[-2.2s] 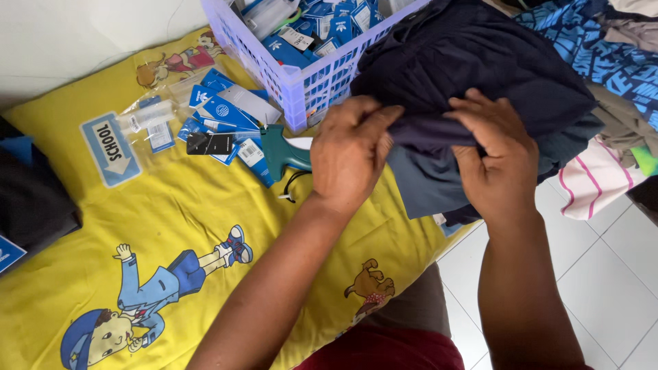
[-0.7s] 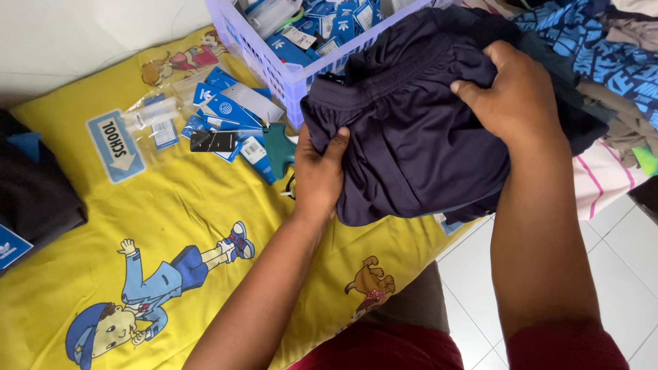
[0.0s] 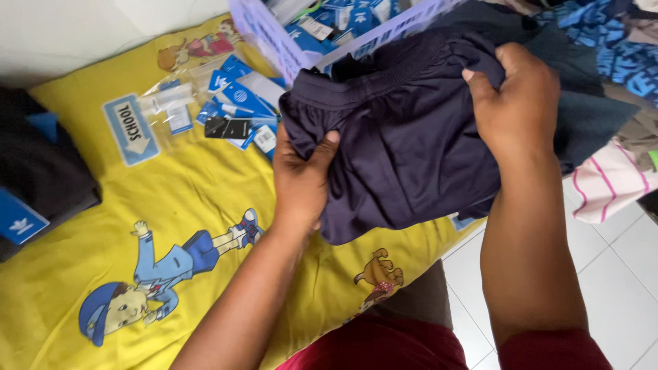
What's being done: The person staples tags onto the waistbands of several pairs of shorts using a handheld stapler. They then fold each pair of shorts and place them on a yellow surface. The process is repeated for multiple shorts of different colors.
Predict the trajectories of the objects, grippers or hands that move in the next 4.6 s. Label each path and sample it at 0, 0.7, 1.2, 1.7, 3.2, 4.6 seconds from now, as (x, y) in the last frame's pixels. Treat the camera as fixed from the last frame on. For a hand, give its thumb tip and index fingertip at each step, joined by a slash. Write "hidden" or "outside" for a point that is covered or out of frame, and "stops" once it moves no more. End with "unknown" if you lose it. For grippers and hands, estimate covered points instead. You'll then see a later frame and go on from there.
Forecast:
dark purple shorts: (401, 139) (179, 251) (171, 252) (168, 223) (204, 250) (211, 244)
left hand: (334, 132)/(312, 104) (92, 268)/(67, 262) (60, 249)/(46, 240) (53, 202)/outside (217, 278)/(169, 206) (194, 247)/(158, 239)
right hand: (468, 71)/(492, 74) (222, 189)/(225, 174) (194, 184)/(193, 166) (204, 140)/(207, 83) (205, 247)/(190, 190) (243, 137)/(236, 120)

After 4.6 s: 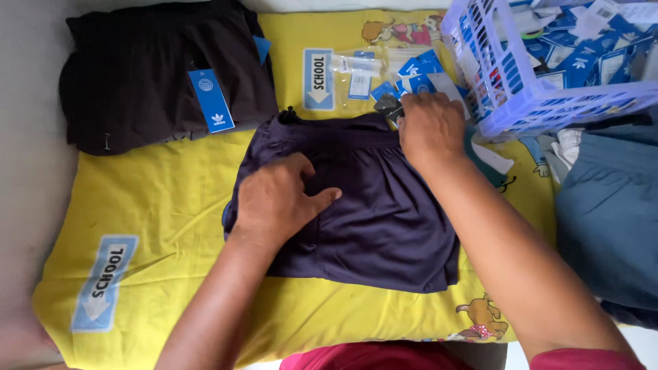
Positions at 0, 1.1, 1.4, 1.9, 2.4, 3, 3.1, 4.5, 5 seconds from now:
black hang tag: (390, 107) (341, 164) (355, 164) (355, 166) (359, 170) (356, 181) (354, 180) (352, 195) (341, 191)
left hand: (336, 199)/(310, 176) (319, 187)/(321, 178) (327, 179)/(325, 177) (326, 168)/(329, 158) (329, 186)/(324, 156) (317, 195)/(324, 134) (306, 183)/(316, 137) (320, 192)/(321, 184) (326, 202)/(329, 182)
right hand: (403, 124)/(407, 106) (354, 170)/(354, 165) (359, 167)/(356, 169) (357, 170)/(356, 171) (361, 176)/(361, 173) (350, 192)/(344, 176) (353, 190)/(349, 175) (351, 191)/(352, 185) (335, 184)/(339, 188)

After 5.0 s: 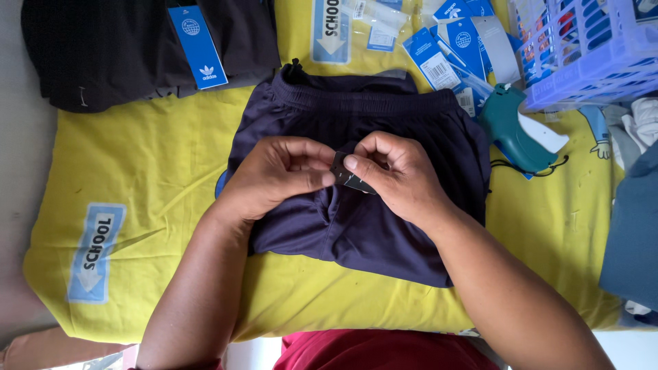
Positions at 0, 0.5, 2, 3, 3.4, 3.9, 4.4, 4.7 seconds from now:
black hang tag: (353, 173) (355, 171) (364, 167) (355, 163) (354, 163) (355, 162) (359, 159) (362, 155)
green tagging gun: (520, 131) (520, 131) (500, 129) (371, 202) (368, 203) (359, 201) (362, 199) (370, 199)
left hand: (334, 183)/(339, 159) (334, 168)/(333, 149) (335, 163)/(335, 156) (334, 167)/(338, 160) (331, 166)/(338, 161) (330, 168)/(337, 155) (339, 170)/(349, 157) (330, 168)/(321, 127)
right hand: (347, 161)/(352, 165) (369, 162)/(369, 150) (487, 151)/(524, 87) (379, 197)/(364, 168) (378, 198)/(362, 167) (370, 188)/(361, 158) (372, 189)/(364, 157) (368, 184)/(374, 161)

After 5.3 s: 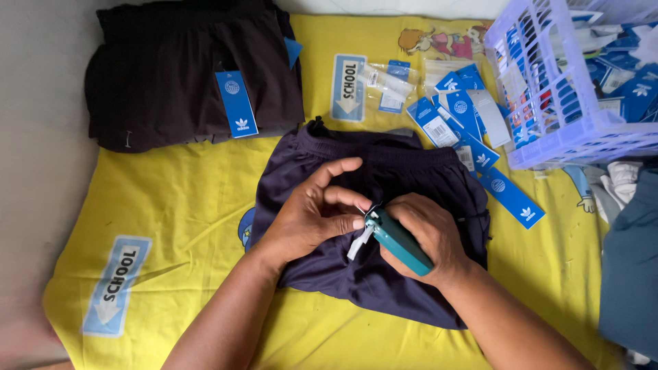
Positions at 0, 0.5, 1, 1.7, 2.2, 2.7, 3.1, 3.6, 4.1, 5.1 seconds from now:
dark purple shorts: (370, 226) (371, 226) (372, 225) (371, 219) (374, 216) (377, 210) (371, 203) (316, 178) (247, 132) (224, 93)
black hang tag: (374, 209) (375, 211) (368, 209) (378, 196) (175, 78) stops
green tagging gun: (399, 241) (397, 243) (396, 239) (521, 207) (548, 217) stops
left hand: (366, 227)/(360, 166) (365, 232)/(361, 166) (366, 238)/(356, 154) (357, 204)/(348, 158) (320, 175)/(289, 153) (323, 175)/(306, 154) (291, 168)/(283, 136) (208, 154)/(166, 84) (81, 87)/(76, 27) (147, 45)/(147, 9)
right hand: (374, 234)/(382, 219) (377, 235)/(393, 233) (378, 231)/(386, 222) (523, 223)/(541, 190) (493, 200)/(503, 175) (428, 181)/(445, 177) (425, 172)/(436, 159) (355, 133)/(363, 124) (276, 69)/(283, 51) (179, 64)/(196, 11)

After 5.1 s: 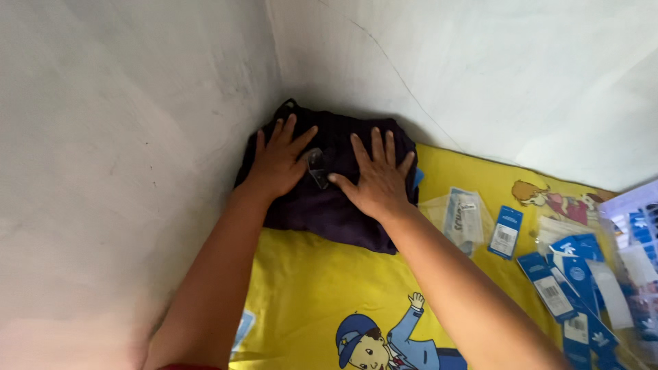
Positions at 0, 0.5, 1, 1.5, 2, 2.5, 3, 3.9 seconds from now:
dark purple shorts: (327, 180) (326, 177) (326, 176) (321, 167) (322, 161) stops
clear plastic bag of fasteners: (460, 218) (460, 218) (460, 218) (460, 218) (529, 259) (536, 269) stops
left hand: (308, 153)/(317, 127) (320, 166)/(310, 126) (308, 149)/(294, 122) (338, 202)/(309, 153) (413, 284)/(408, 231) outside/(456, 288) outside/(483, 319) outside
right hand: (331, 175)/(354, 137) (336, 176)/(357, 139) (338, 188)/(364, 144) (346, 204)/(365, 160) (437, 293)/(459, 250) (457, 328)/(472, 282) (470, 354)/(485, 306) outside

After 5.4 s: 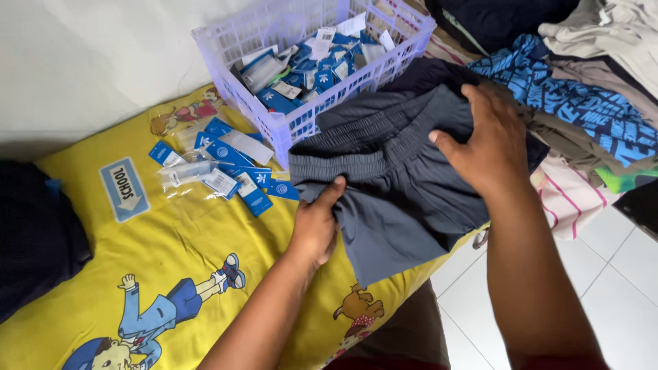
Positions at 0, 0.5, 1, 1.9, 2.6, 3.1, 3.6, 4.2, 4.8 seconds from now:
gray shorts: (391, 180) (365, 191) (358, 194) (237, 250) (171, 266) (150, 263) (166, 253) stops
left hand: (344, 168)/(337, 169) (324, 184)/(313, 176) (312, 205)/(297, 178) (162, 274)/(136, 242) (92, 271)/(55, 260) (117, 250)/(111, 241) (189, 262)/(188, 256) (199, 238)/(198, 237) (192, 244)/(186, 236)
right hand: (435, 133)/(464, 85) (401, 136)/(414, 114) (384, 131)/(386, 110) (295, 181)/(298, 156) (195, 188)/(207, 168) (174, 235)/(189, 220) (212, 210)/(208, 214) (202, 226)/(202, 217) (210, 220)/(204, 217)

